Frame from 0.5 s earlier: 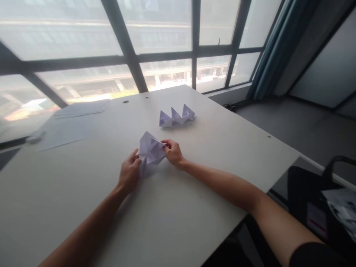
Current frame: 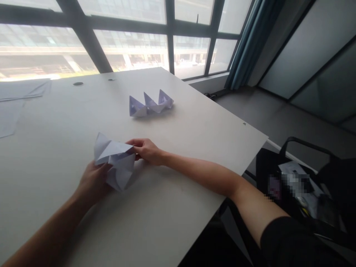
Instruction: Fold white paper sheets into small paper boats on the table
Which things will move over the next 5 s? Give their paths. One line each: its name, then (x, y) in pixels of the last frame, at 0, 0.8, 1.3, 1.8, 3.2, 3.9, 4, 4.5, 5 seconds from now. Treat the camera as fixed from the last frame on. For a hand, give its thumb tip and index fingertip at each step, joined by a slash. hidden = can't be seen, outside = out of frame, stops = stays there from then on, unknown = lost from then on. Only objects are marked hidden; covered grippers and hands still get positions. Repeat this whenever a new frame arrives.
white paper boat / creased sheet: (116, 159) (111, 162) (116, 162) (121, 159) (96, 148) (107, 154) (108, 158) (104, 161) (115, 161)
left hand: (120, 158)/(120, 154) (103, 155)/(106, 154) (103, 156)/(111, 155) (103, 156)/(109, 155) (74, 155)/(81, 158) (75, 165)/(50, 158) (69, 165)/(22, 156) (123, 165)/(112, 152) (126, 167)/(119, 151)
right hand: (121, 148)/(123, 149) (127, 147)/(130, 149) (122, 140)/(128, 143) (145, 124)/(146, 127) (139, 137)/(146, 144) (148, 129)/(148, 120) (144, 133)/(143, 124) (141, 147)/(135, 135) (76, 167)/(83, 150)

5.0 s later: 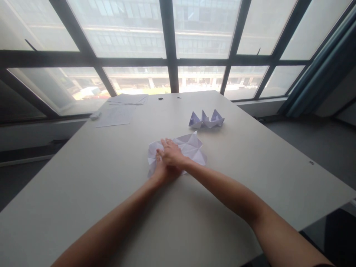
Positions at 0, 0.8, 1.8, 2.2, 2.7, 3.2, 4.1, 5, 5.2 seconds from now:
white paper boat / creased sheet: (177, 154) (176, 164) (158, 177) (156, 174) (149, 176) (146, 172) (140, 176) stops
white paper boat / creased sheet: (195, 121) (195, 121) (195, 121) (195, 121) (195, 121) (195, 121) (194, 124) (179, 140) (179, 152)
left hand: (182, 162)/(180, 148) (162, 150)/(156, 143) (163, 154)/(159, 145) (165, 152)/(163, 142) (165, 168)/(166, 153) (167, 155)/(168, 148) (173, 154)/(173, 146) (175, 145)/(169, 136) (176, 146)/(177, 143)
right hand: (159, 150)/(163, 140) (190, 155)/(191, 144) (175, 190)/(166, 176) (168, 197)/(161, 176) (170, 199)/(160, 188) (192, 142)/(189, 139) (199, 127)/(199, 123) (188, 145)/(187, 145) (181, 162)/(181, 163)

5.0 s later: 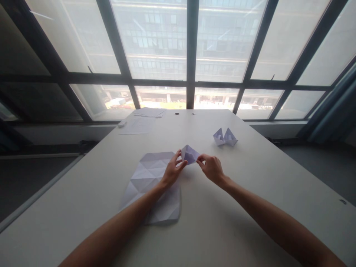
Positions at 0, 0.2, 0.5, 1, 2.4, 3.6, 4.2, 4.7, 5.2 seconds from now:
white paper boat / creased sheet: (190, 155) (189, 167) (190, 169) (190, 172) (195, 172) (184, 165) (190, 175) stops
left hand: (186, 160)/(181, 150) (187, 161)/(188, 157) (189, 164)/(191, 161) (188, 165)/(184, 175) (191, 168)/(192, 162) (179, 164)/(178, 155) (188, 168)/(187, 165) (187, 168)/(189, 168) (187, 167)/(188, 168)
right hand: (198, 160)/(197, 161) (190, 177)/(190, 178) (189, 184)/(187, 186) (195, 165)/(196, 168) (203, 159)/(203, 162) (199, 169)/(198, 172) (194, 169)/(192, 170) stops

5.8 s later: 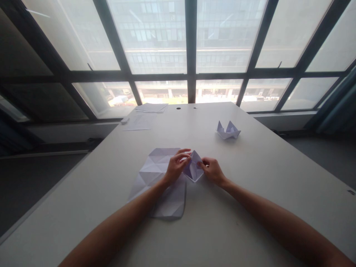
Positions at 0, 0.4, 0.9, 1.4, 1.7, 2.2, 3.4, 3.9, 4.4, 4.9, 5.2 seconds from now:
white paper boat / creased sheet: (194, 167) (197, 168) (198, 168) (200, 165) (197, 163) (192, 160) (192, 162) (191, 163) (188, 158) (187, 158) (192, 162)
left hand: (190, 158)/(192, 159) (191, 163)/(197, 157) (188, 164)/(197, 158) (188, 165)/(198, 159) (186, 164)/(195, 155) (183, 161)/(191, 153) (184, 162)/(191, 152) (185, 162)/(190, 153) (182, 157)/(184, 147) (180, 155)/(180, 145) (185, 159)/(191, 149)
right hand: (198, 162)/(197, 166) (200, 159)/(202, 157) (203, 157)/(203, 162) (210, 151)/(209, 155) (201, 160)/(206, 149) (199, 168)/(200, 167) (198, 177)/(198, 177) (199, 176)/(197, 176) (204, 164)/(196, 162) (200, 176)/(191, 179) (200, 163)/(197, 158)

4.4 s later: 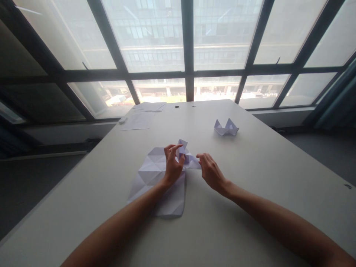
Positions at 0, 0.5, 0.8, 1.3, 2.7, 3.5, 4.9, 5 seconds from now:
white paper boat / creased sheet: (187, 156) (186, 156) (192, 161) (197, 168) (196, 162) (195, 160) (198, 161) (197, 158)
left hand: (182, 155)/(183, 146) (179, 153)/(179, 143) (185, 158)/(190, 147) (190, 160)/(194, 152) (175, 148)/(175, 150) (185, 153)/(184, 157) (190, 158)/(190, 153) (188, 155)/(188, 151)
right hand: (203, 162)/(196, 160) (199, 174)/(190, 177) (200, 161)/(196, 156) (200, 155)/(198, 157) (209, 147)/(210, 149) (214, 145)/(214, 148) (207, 149)/(207, 148) (209, 148)/(210, 147)

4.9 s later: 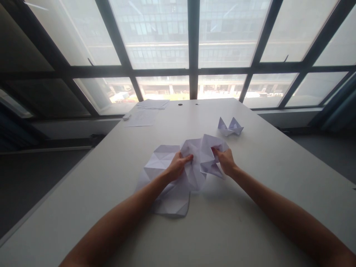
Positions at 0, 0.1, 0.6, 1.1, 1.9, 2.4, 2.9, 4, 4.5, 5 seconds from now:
white paper boat / creased sheet: (202, 159) (201, 156) (195, 149) (196, 147) (198, 144) (196, 138) (205, 135) (161, 183) (164, 180) (167, 179)
left hand: (194, 155)/(195, 151) (192, 153)/(192, 149) (188, 150)/(188, 148) (185, 147)/(183, 146) (193, 154)/(194, 157) (189, 150)/(191, 151) (186, 146)/(184, 144) (168, 148)/(173, 146) (172, 160)/(177, 152) (171, 159)/(169, 149)
right hand: (211, 148)/(212, 146) (213, 147)/(214, 145) (209, 149)/(212, 149) (216, 144)/(217, 147) (213, 149)/(215, 144) (221, 140)/(224, 146) (234, 130)/(236, 136) (174, 191)/(169, 193) (170, 181)/(171, 163) (178, 171)/(182, 155)

